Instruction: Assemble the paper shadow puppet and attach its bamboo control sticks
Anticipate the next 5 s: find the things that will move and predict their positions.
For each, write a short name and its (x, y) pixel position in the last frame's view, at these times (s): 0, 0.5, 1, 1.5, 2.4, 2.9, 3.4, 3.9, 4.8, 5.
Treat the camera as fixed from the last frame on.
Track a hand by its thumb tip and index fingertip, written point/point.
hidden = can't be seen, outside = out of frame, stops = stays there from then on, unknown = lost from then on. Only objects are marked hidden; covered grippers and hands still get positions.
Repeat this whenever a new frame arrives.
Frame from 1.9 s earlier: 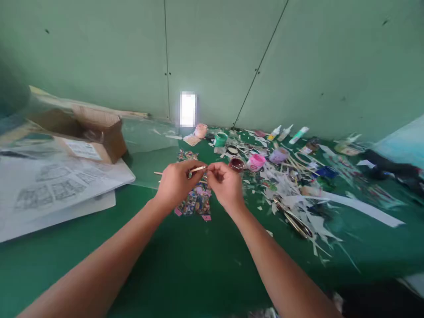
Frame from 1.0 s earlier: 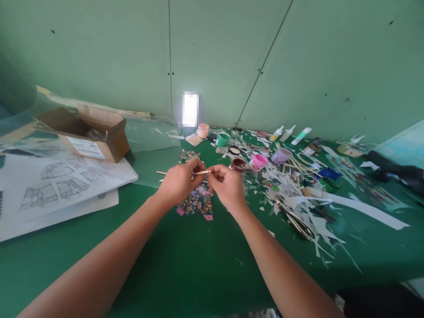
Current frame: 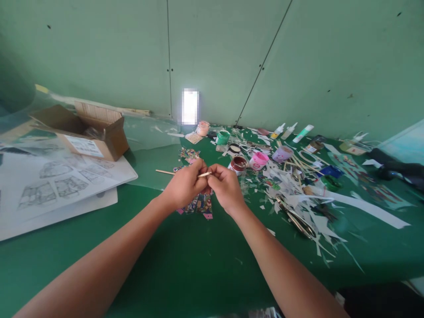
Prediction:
thin bamboo stick: (203, 175) (204, 173) (200, 170) (201, 173) (189, 159) (201, 179) (194, 165) (198, 170) (199, 161) (211, 168)
left hand: (203, 177)/(201, 177) (203, 177)/(202, 176) (208, 171)/(205, 175) (204, 175)/(202, 176) (204, 155)/(199, 164) (207, 172)/(204, 176) (212, 160)/(206, 170) (213, 164)/(206, 174) (206, 162)/(207, 166) (215, 170)/(209, 175)
right hand: (206, 178)/(207, 178) (208, 176)/(208, 177) (207, 174)/(211, 176) (205, 176)/(207, 177) (213, 167)/(214, 165) (211, 168)/(209, 174) (214, 165)/(212, 168) (214, 170)/(211, 175) (219, 165)/(218, 171) (218, 168)/(218, 175)

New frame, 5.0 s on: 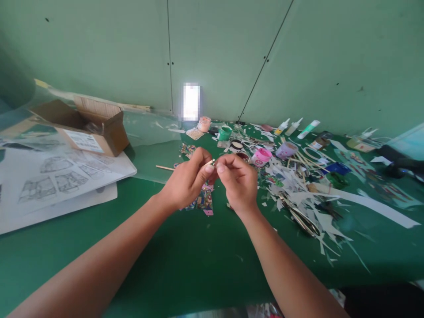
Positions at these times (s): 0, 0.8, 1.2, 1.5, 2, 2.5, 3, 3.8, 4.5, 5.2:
colorful paper shadow puppet: (203, 195) (203, 195) (203, 195) (203, 195) (206, 201) (201, 202) (197, 210) (196, 212) (197, 212) (193, 234)
thin bamboo stick: (210, 163) (214, 164) (259, 188) (251, 203) (246, 199) (244, 197) (236, 190) (239, 194) (238, 191) (237, 197)
left hand: (214, 166)/(208, 171) (216, 168)/(208, 178) (212, 195)/(215, 186) (207, 192)/(218, 181) (209, 188)/(214, 185) (210, 174)/(213, 171) (211, 173)/(213, 171) (210, 172)/(212, 171) (212, 169)/(215, 172) (221, 178)/(217, 171)
right hand: (217, 164)/(217, 171) (220, 158)/(222, 165) (263, 141)/(264, 150) (228, 171)/(230, 174) (227, 165)/(229, 170) (224, 169)/(225, 174) (218, 168)/(219, 173) (217, 170)/(219, 175) (219, 165)/(220, 170) (215, 172)/(214, 175)

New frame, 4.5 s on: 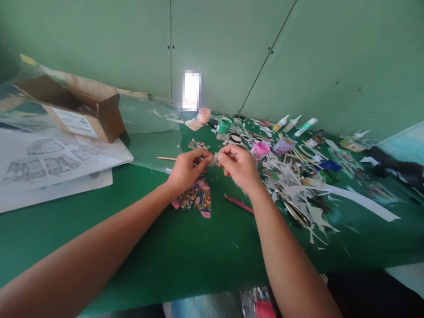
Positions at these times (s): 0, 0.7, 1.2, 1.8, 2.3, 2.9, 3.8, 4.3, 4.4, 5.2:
colorful paper shadow puppet: (197, 193) (196, 205) (205, 210) (210, 209) (212, 207) (214, 208) (218, 202) (220, 195) (220, 194) (212, 193)
thin bamboo stick: (235, 180) (234, 185) (234, 188) (234, 190) (234, 191) (234, 185) hidden hidden hidden hidden
left hand: (211, 158)/(213, 161) (220, 165)/(215, 160) (220, 167)/(214, 161) (221, 173)/(212, 165) (222, 174)/(211, 166) (220, 164)/(207, 160) (217, 164)/(210, 159) (215, 156)/(206, 155) (215, 156)/(206, 155) (209, 154)/(208, 152)
right hand: (217, 154)/(219, 159) (214, 159)/(212, 163) (214, 159)/(216, 164) (214, 163)/(219, 168) (214, 164)/(218, 168) (213, 157)/(209, 160) (214, 164)/(207, 166) (206, 165)/(203, 157) (206, 164)/(203, 157) (209, 159)/(206, 157)

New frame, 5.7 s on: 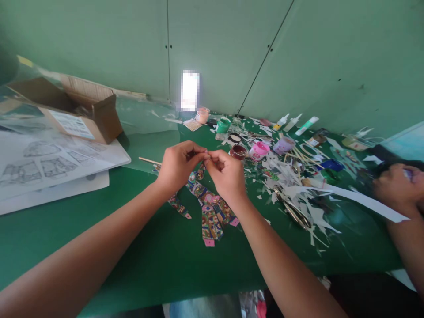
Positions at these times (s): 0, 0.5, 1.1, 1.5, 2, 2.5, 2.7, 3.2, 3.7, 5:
colorful paper shadow puppet: (206, 197) (204, 199) (204, 194) (203, 193) (197, 189) (195, 187) (195, 187) (193, 191) (193, 193) (196, 190)
thin bamboo stick: (153, 162) (153, 162) (153, 162) (153, 162) (153, 162) (153, 162) (153, 162) (153, 162) (153, 162) (163, 153)
left hand: (205, 154)/(205, 155) (205, 154)/(204, 157) (211, 156)/(205, 152) (214, 155)/(202, 152) (206, 155)/(207, 151) (206, 153)/(205, 151) (205, 154)/(205, 151) (205, 154)/(204, 151) (205, 154)/(206, 153) (181, 153)/(183, 155)
right hand: (205, 160)/(202, 158) (204, 158)/(202, 159) (205, 157)/(203, 156) (206, 159)/(203, 155) (209, 155)/(202, 157) (206, 156)/(199, 156) (205, 158)/(198, 157) (206, 158)/(200, 155) (206, 159)/(200, 159) (197, 179)/(197, 180)

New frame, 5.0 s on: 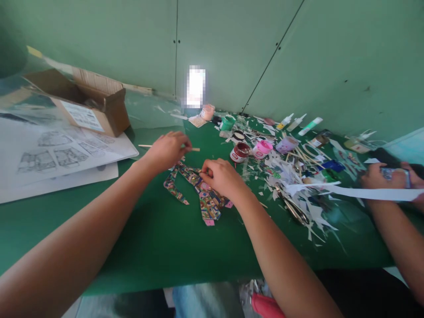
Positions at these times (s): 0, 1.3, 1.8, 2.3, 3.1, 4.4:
colorful paper shadow puppet: (200, 185) (213, 171) stops
thin bamboo stick: (170, 148) (188, 192) (181, 257) stops
red craft knife: hidden (241, 201) (228, 241) (225, 244) (224, 245) (221, 238)
left hand: (187, 148)/(188, 150) (212, 184)/(220, 183) (208, 235)/(208, 237) (206, 235)/(206, 240) stops
right hand: (201, 174)/(201, 175) (244, 204)/(243, 204) (236, 251)/(226, 238) (233, 257)/(225, 240) (232, 258)/(224, 241) (228, 258)/(218, 233)

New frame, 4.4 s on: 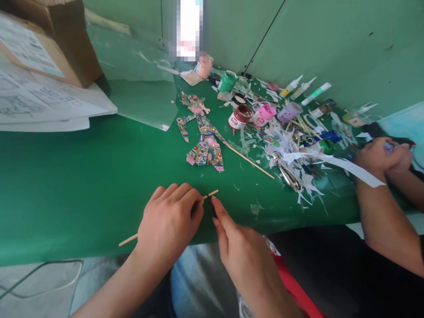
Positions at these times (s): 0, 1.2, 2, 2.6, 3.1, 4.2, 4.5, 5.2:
thin bamboo stick: (170, 217) (167, 219) (167, 221) (164, 219) (161, 221) (178, 214) (173, 204) (170, 183)
red craft knife: (213, 202) (209, 203) (207, 202) (205, 201) (202, 203) (215, 206) (220, 204) (268, 152)
left hand: (197, 198)/(196, 205) (199, 199)/(200, 203) (198, 201)/(199, 204) (198, 202)/(200, 204) (197, 201)/(199, 205) (195, 202)/(192, 193) (199, 197)/(197, 201) (204, 179)/(204, 178)
right hand: (219, 220)/(210, 198) (220, 222)/(210, 198) (220, 227)/(208, 197) (220, 229)/(209, 198) (218, 230)/(208, 200) (216, 217)/(209, 197) (223, 214)/(210, 194) (263, 149)/(258, 147)

